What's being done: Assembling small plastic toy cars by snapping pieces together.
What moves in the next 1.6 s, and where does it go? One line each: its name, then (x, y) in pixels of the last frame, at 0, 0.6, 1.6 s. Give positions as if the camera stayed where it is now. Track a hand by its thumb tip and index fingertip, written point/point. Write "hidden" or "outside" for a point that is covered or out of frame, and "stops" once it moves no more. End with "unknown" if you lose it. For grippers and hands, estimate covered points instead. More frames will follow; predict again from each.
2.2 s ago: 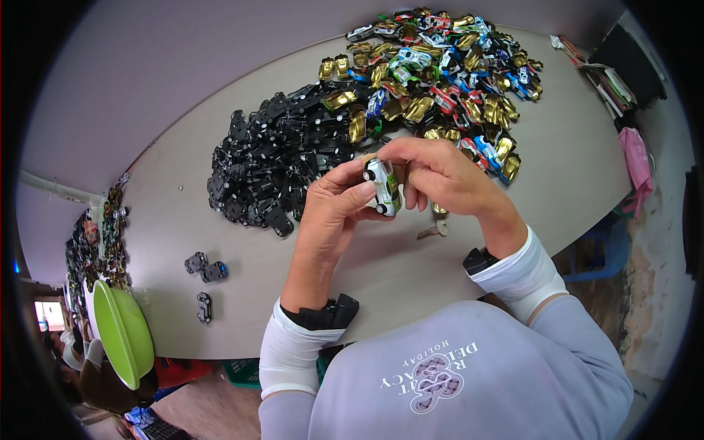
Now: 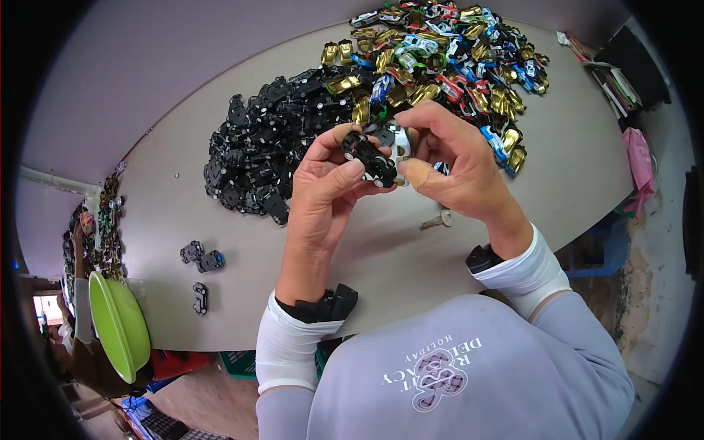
black toy car chassis with wheels: (370, 159) (379, 167) (379, 174)
left hand: (362, 162)/(357, 128) (374, 167)/(367, 132) (391, 181)/(386, 164)
right hand: (405, 164)/(399, 131) (401, 166)/(393, 136) (409, 162)/(401, 154)

